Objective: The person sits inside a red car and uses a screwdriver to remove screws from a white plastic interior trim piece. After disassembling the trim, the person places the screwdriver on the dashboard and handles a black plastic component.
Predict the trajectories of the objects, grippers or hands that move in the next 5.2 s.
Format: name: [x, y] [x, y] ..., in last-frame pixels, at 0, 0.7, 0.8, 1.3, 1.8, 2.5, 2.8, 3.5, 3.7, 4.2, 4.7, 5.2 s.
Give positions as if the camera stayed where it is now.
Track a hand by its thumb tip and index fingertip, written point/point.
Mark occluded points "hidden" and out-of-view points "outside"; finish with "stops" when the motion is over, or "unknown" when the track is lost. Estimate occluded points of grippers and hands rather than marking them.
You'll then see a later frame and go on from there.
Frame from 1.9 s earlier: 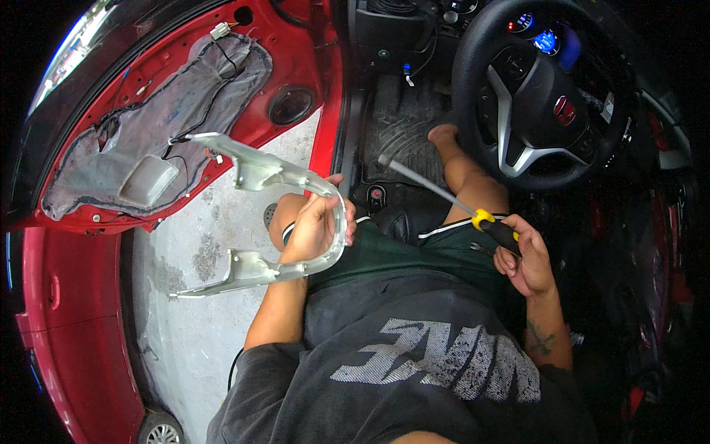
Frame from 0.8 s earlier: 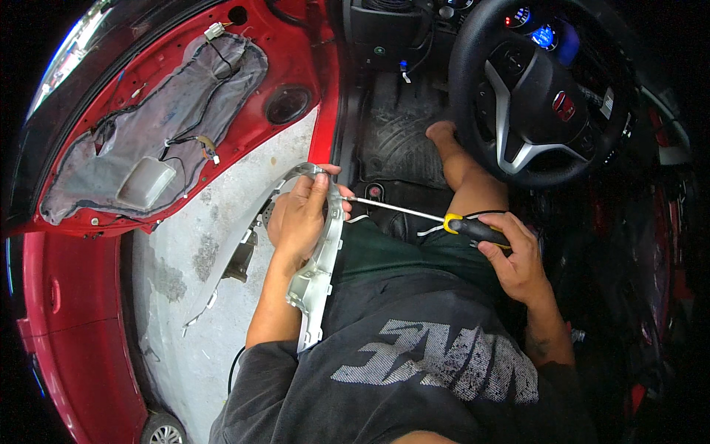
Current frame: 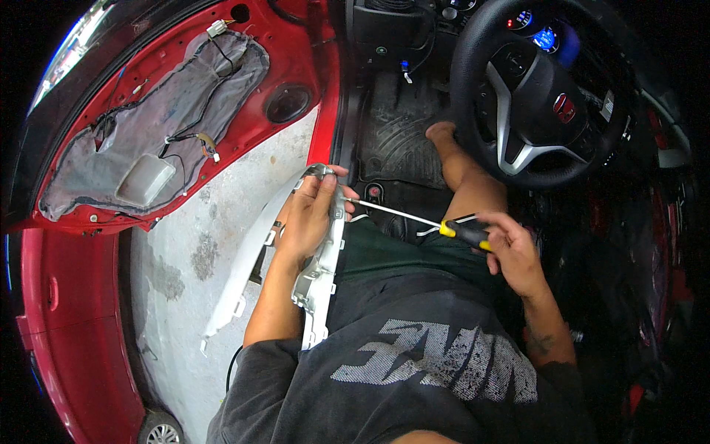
white U-shaped plastic trim piece: [334, 219] [336, 237] [340, 228] [323, 230] [327, 229] [328, 231] [333, 234] [339, 226] stops
yellow and black screwdriver: [443, 228] [434, 242] [435, 239] [435, 228] [429, 226] [430, 225] [434, 230] stops
left hand: [330, 174]/[345, 173] [338, 192]/[349, 191] [342, 188]/[353, 189] [339, 183]/[349, 183] [333, 184]/[347, 185] [337, 191]/[345, 191] [337, 187]/[348, 188] [340, 185]/[351, 189] [342, 186]/[352, 190] [342, 186]/[351, 188] [345, 190]/[355, 193] [344, 192]/[354, 194]
right hand: [485, 236]/[483, 231] [471, 248]/[472, 252] [469, 242]/[463, 248] [478, 220]/[468, 231] [471, 226]/[467, 233] [464, 236]/[468, 223] [494, 217]/[469, 252] [478, 229]/[477, 217] [480, 230]/[474, 235] [481, 233]/[478, 241] [475, 241]/[474, 242] [475, 241]/[476, 244]

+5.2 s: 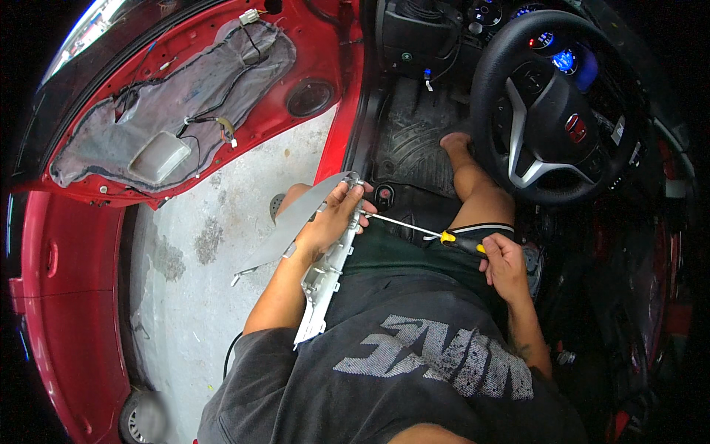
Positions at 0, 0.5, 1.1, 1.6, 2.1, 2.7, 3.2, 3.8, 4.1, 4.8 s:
white U-shaped plastic trim piece: [353, 225] [354, 226] [358, 226] [355, 225] [354, 222] [333, 197] [350, 199] [344, 180] [336, 176] [340, 172]
yellow and black screwdriver: [445, 236] [446, 237] [446, 239] [446, 235] [444, 235] [476, 211] [434, 245] [470, 249] [451, 264] [450, 258]
left hand: [359, 188]/[368, 192] [363, 188]/[370, 192] [365, 187]/[374, 193] [361, 186]/[370, 192] [358, 183]/[367, 188] [289, 153]/[311, 150] [345, 177]/[335, 159] [331, 182]/[364, 176] [308, 166]/[354, 163] [308, 162]/[359, 163]
right hand: [480, 249]/[481, 253] [478, 256]/[485, 245] [484, 238]/[483, 246] [477, 254]/[487, 237] [479, 244]/[485, 237] [505, 238]/[490, 236] [449, 277]/[451, 253] [485, 275]/[495, 254] [475, 284]/[483, 260] [475, 279]/[482, 255]

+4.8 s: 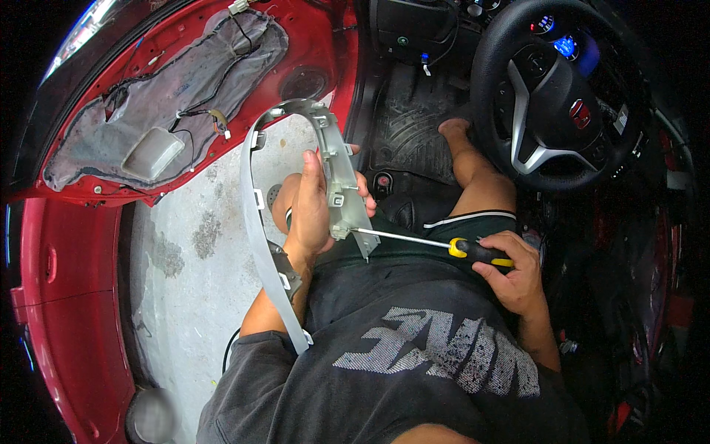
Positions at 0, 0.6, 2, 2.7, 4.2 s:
yellow and black screwdriver: [451, 246] [446, 250] [443, 249] [443, 231] [441, 226]
left hand: [301, 150]/[355, 149] [304, 152]/[354, 154] [320, 152]/[360, 185] [318, 151]/[353, 160] [308, 145]/[346, 151]
right hand: [478, 268]/[484, 243] [478, 272]/[491, 239] [455, 260]/[464, 243] [449, 245]/[462, 223] [452, 239]/[460, 214]

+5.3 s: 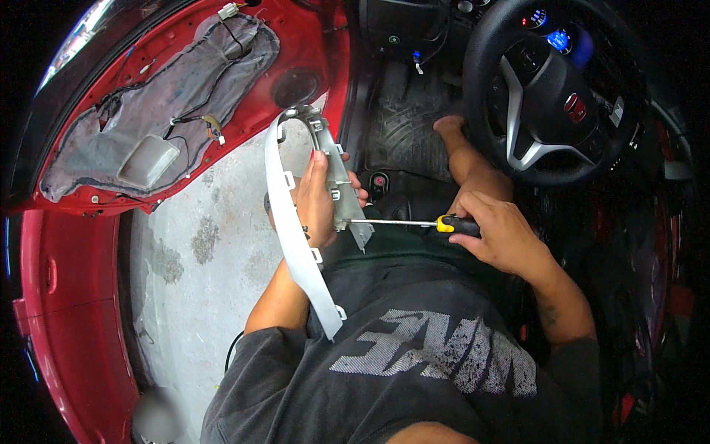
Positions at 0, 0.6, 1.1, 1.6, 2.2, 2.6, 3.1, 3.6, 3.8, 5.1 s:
white U-shaped plastic trim piece: [332, 160] [335, 159] [333, 159] [333, 159] [335, 158] [335, 160] [340, 162] [342, 161] [339, 160] [346, 161]
yellow and black screwdriver: [439, 224] [441, 215] [440, 214] [440, 218] [439, 212] [438, 212] [441, 211] [446, 228] [467, 204] [471, 203]
left hand: [312, 150]/[347, 157] [314, 149]/[349, 157] [315, 149]/[349, 157] [314, 149]/[349, 156] [312, 148]/[346, 155] [316, 150]/[348, 158] [322, 151]/[355, 162] [337, 159]/[358, 163] [348, 171]/[355, 158] [348, 182]/[364, 156]
right hand: [455, 235]/[459, 213] [457, 229]/[467, 209] [457, 227]/[465, 209] [456, 232]/[466, 207] [455, 230]/[466, 210] [455, 224]/[466, 205] [460, 223]/[467, 201] [461, 243]/[463, 216] [479, 221]/[486, 194] [488, 210]/[491, 197]

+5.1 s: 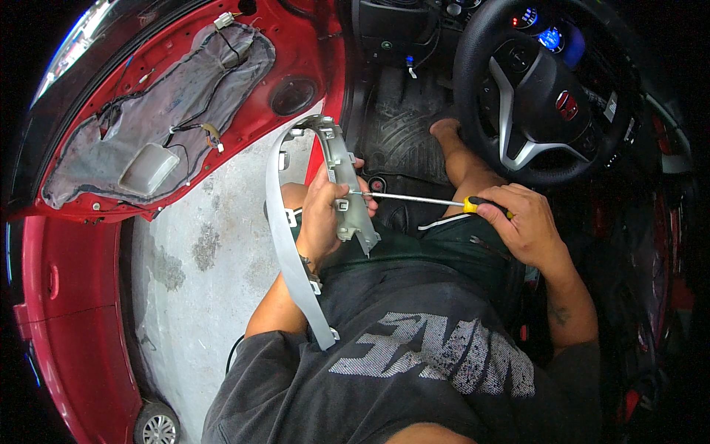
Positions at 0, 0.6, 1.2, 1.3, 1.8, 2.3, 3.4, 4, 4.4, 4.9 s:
white U-shaped plastic trim piece: [341, 166] [346, 169] [348, 169] [347, 168] [344, 171] [336, 182] [352, 163] [360, 171] stops
yellow and black screwdriver: [465, 204] [467, 213] [465, 211] [466, 204] [461, 206] [444, 220] [454, 240] [462, 234] [466, 237] [461, 235]
left hand: [342, 187]/[358, 161] [347, 187]/[359, 162] [344, 188]/[357, 163] [345, 186]/[358, 161] [344, 184]/[355, 164] [332, 186]/[335, 168] [362, 189]/[360, 165] [366, 193]/[368, 170] [369, 189]/[370, 169] [370, 188]/[368, 170]
right hand: [482, 211]/[484, 198] [479, 226]/[490, 210] [481, 224]/[486, 207] [480, 218]/[489, 198] [478, 217]/[484, 207] [453, 234]/[461, 216] [455, 256]/[468, 238] [464, 253]/[474, 234] [466, 250]/[480, 236] [465, 249]/[472, 238]

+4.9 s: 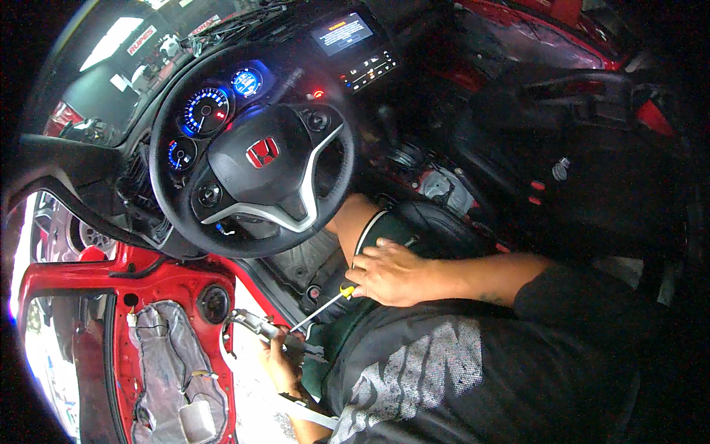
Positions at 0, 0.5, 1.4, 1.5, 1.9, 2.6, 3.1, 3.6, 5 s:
white U-shaped plastic trim piece: [262, 326] [259, 327] [259, 323] [259, 325] [257, 325] [253, 328] [256, 329] [254, 330] [231, 361]
yellow and black screwdriver: [345, 293] [344, 297] [339, 288] [340, 294] [334, 291] [329, 289] [324, 285] [324, 289] [442, 220]
left hand: [277, 332]/[268, 321] [274, 331]/[266, 323] [275, 331]/[268, 321] [271, 330]/[266, 323] [237, 339]/[265, 315] [231, 343]/[261, 315] [234, 342]/[262, 317] [234, 343]/[261, 318] [212, 352]/[231, 352]
right hand: [357, 296]/[357, 282] [356, 303]/[352, 282] [354, 294]/[351, 276] [356, 297]/[348, 277] [346, 292]/[343, 272] [346, 291]/[337, 268] [339, 282]/[333, 263] [338, 286]/[334, 270] [432, 230]/[430, 223]

